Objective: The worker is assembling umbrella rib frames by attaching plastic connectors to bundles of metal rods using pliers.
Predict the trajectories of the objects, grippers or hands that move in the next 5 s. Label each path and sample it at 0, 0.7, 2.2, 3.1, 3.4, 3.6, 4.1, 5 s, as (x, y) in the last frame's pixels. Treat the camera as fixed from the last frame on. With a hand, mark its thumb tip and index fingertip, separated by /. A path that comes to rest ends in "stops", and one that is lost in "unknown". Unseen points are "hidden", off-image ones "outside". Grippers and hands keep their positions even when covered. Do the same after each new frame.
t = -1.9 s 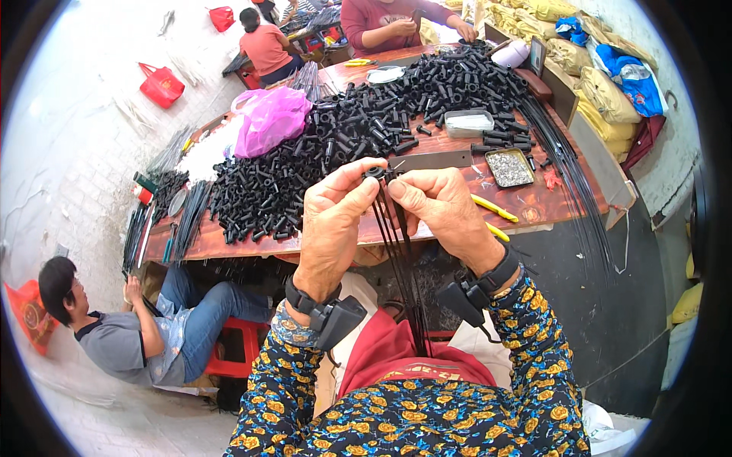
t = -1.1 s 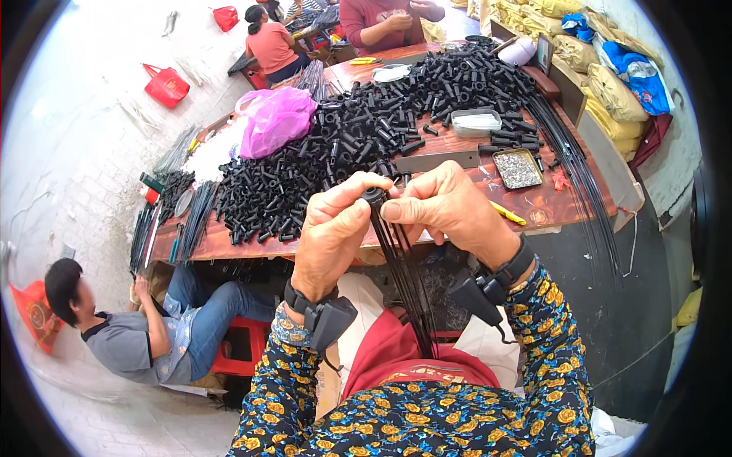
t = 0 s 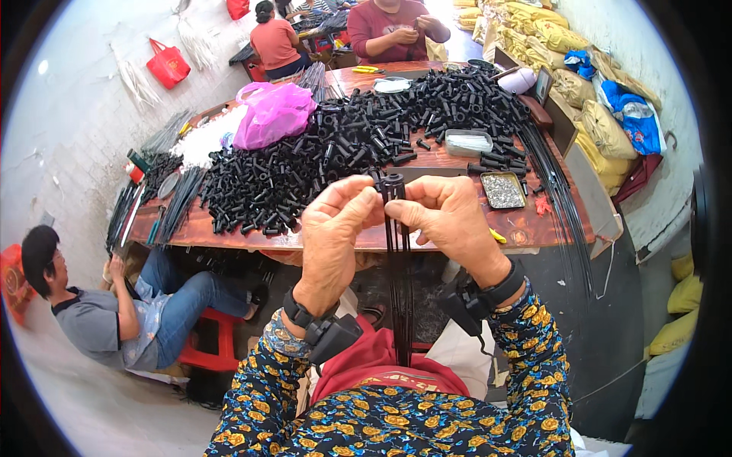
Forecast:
black umbrella rib bundle with plastic connector: (399, 260) (405, 261) (393, 289) (392, 277) (394, 272) (387, 271) (350, 293) (344, 280)
yellow-handled pliers: (467, 224) (467, 224) (467, 224) (467, 224) (467, 224) (467, 224) (456, 225) (384, 271)
left hand: (368, 191)/(370, 178) (396, 196)/(396, 202) (379, 260)/(409, 272) (368, 252)/(401, 275) (363, 241)/(402, 263) (351, 239)/(390, 258) (298, 258)/(344, 280) (312, 261)/(368, 256)
right hand: (390, 208)/(394, 208) (412, 209)/(401, 212) (388, 316)/(379, 312) (414, 251)/(408, 276) (423, 251)/(408, 273) (420, 253)/(404, 275) (469, 239)/(471, 220) (404, 269)/(392, 238)

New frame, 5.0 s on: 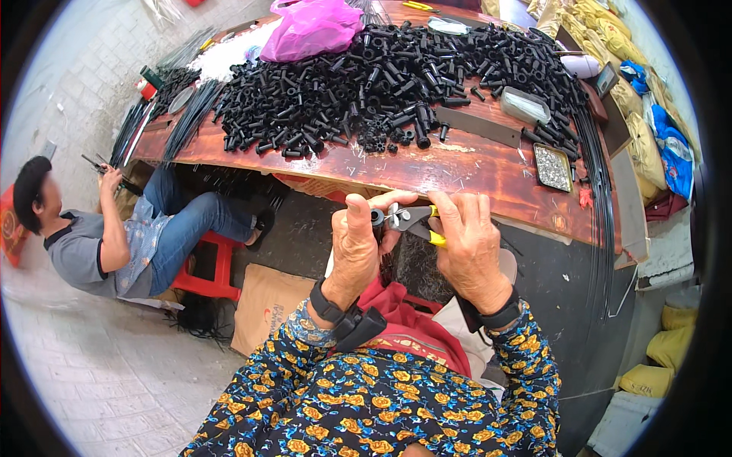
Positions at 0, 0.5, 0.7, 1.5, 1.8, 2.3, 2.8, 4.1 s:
black umbrella rib bundle with plastic connector: (379, 226) (399, 242) (402, 245) (411, 242) (415, 253) (413, 240) (405, 227) (405, 244)
yellow-handled pliers: (426, 224) (448, 256) (463, 245) (466, 249) (472, 290) (465, 272) (454, 240) (555, 155)
left hand: (347, 197)/(407, 201) (425, 262)/(428, 230) (430, 268)/(439, 226) (440, 259)/(446, 232) (439, 284)/(452, 246) (381, 188)/(448, 234) (373, 175)/(436, 212) (377, 215)/(399, 243)
right hand: (444, 226)/(441, 187) (459, 291)/(456, 253) (478, 257)/(472, 222) (489, 277)/(485, 220) (478, 336)/(460, 322) (463, 311)/(462, 304) (466, 259)/(475, 208) (561, 175)/(562, 170)

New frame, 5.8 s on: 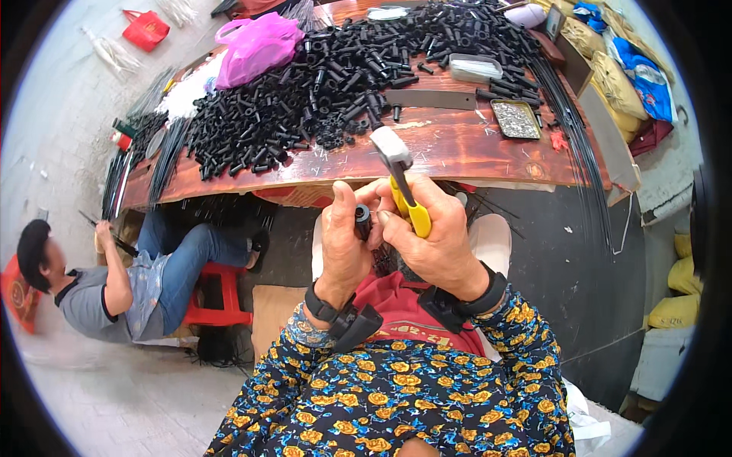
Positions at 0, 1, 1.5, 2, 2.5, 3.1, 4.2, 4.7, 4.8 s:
black umbrella rib bundle with plastic connector: (364, 226) (365, 227) (368, 225) (370, 226) (344, 221) (349, 225) (337, 230) (269, 225) (217, 220)
yellow-handled pliers: (404, 186) (417, 172) (428, 175) (419, 204) (421, 218) (403, 220) (401, 219) (451, 174) (478, 165)
left hand: (327, 184)/(386, 181) (330, 188)/(390, 186) (343, 184)/(398, 184) (341, 183)/(403, 171) (310, 182)/(394, 185) (320, 183)/(395, 196) (307, 188)/(386, 204) (156, 188)/(220, 145) (92, 220)/(124, 179)
right hand: (384, 216)/(377, 194) (386, 215)/(380, 192) (390, 212)/(384, 190) (394, 225)/(387, 200) (435, 231)/(438, 211) (442, 227)/(424, 186) (443, 216)/(445, 205) (453, 195)/(471, 175) (480, 192)/(495, 168)

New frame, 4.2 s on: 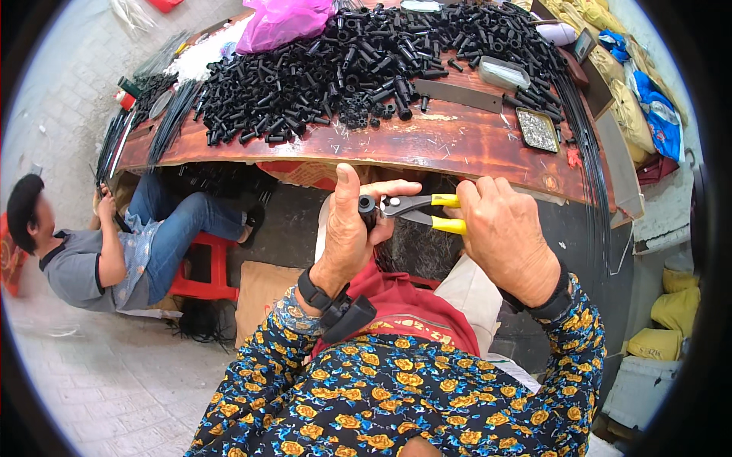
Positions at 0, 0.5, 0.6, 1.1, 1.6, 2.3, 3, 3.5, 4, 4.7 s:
black umbrella rib bundle with plastic connector: (368, 215) (317, 199) (237, 187) (203, 286) (283, 312) (283, 312) (283, 312) (283, 312) hidden hidden
yellow-handled pliers: (432, 211) (477, 174) (500, 170) (511, 140) (518, 150) stops
left hand: (336, 166)/(413, 194) (165, 146)/(246, 106) (87, 177)/(129, 132) (151, 227)/(193, 231) (264, 265)/(277, 280) (275, 250)/(270, 242) (243, 300)/(243, 295) (233, 289)/(236, 286) (241, 284)/(247, 283) (224, 262)/(226, 258)
right hand: (467, 214)/(471, 204) (474, 195)/(494, 178) (497, 197)/(514, 176) (518, 155)/(527, 135) (534, 218)/(536, 203) (595, 183)/(600, 182) (598, 183)/(600, 178) (604, 187)/(606, 180) (602, 183)/(603, 186) (581, 172)/(600, 172)

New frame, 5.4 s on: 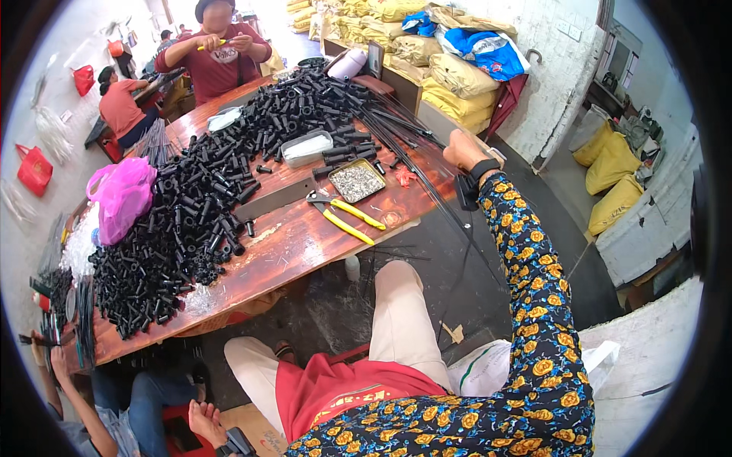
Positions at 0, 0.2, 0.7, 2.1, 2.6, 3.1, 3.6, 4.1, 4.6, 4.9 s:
bundle of loose black umbrella ribs: (446, 149) (446, 144) (447, 123) (451, 156) (449, 143) (452, 130) (461, 98) (449, 62) (388, 119) (257, 161)
left hand: (192, 404)/(191, 400) (192, 389)/(191, 384) (191, 395)/(190, 391) (190, 387)/(190, 382) (189, 389)/(191, 385) (194, 384)/(195, 379) (192, 382)/(194, 378) (186, 365)/(186, 358) (182, 333)/(183, 323) (188, 360)/(203, 343)
right hand: (448, 149)/(450, 145) (446, 147)/(451, 145) (442, 123)/(444, 123) (450, 165)/(455, 160) (453, 149)/(452, 146) (458, 134)/(460, 134) (475, 103)/(480, 102) (440, 53)/(441, 72) (390, 120)/(395, 128) (365, 193)/(368, 180)

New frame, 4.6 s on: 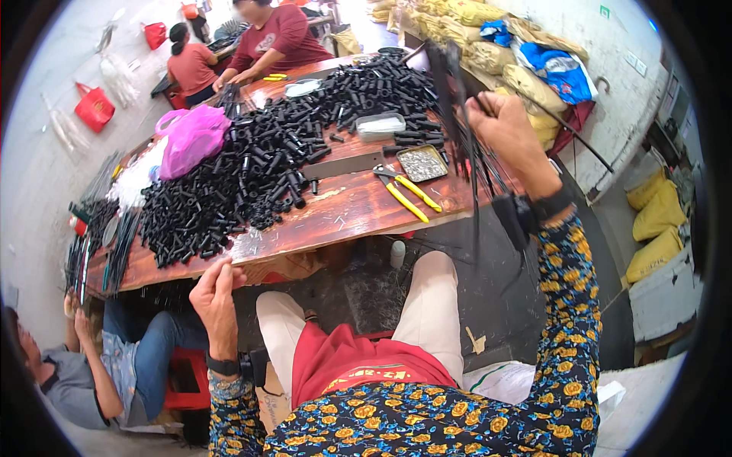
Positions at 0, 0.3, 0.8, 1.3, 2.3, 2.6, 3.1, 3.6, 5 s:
bundle of loose black umbrella ribs: (460, 109) (343, 116) (266, 202) (220, 278) (183, 321) (181, 302) (189, 276) (196, 275) (306, 207)
left hand: (224, 267)/(228, 259) (232, 278)/(251, 268) (351, 336)/(367, 288) (236, 278)/(250, 229) (211, 338)/(188, 273) (195, 305)/(193, 252) (207, 283)/(218, 223) (209, 293)/(226, 248) (352, 242)/(356, 232)
right hand: (462, 109)/(465, 118) (433, 162)/(438, 151) (376, 177)/(370, 168) (321, 362)/(327, 346) (247, 350)/(254, 362) (253, 343)/(248, 341) (266, 344)/(257, 347) (282, 360)/(284, 365) (363, 292)/(359, 289)

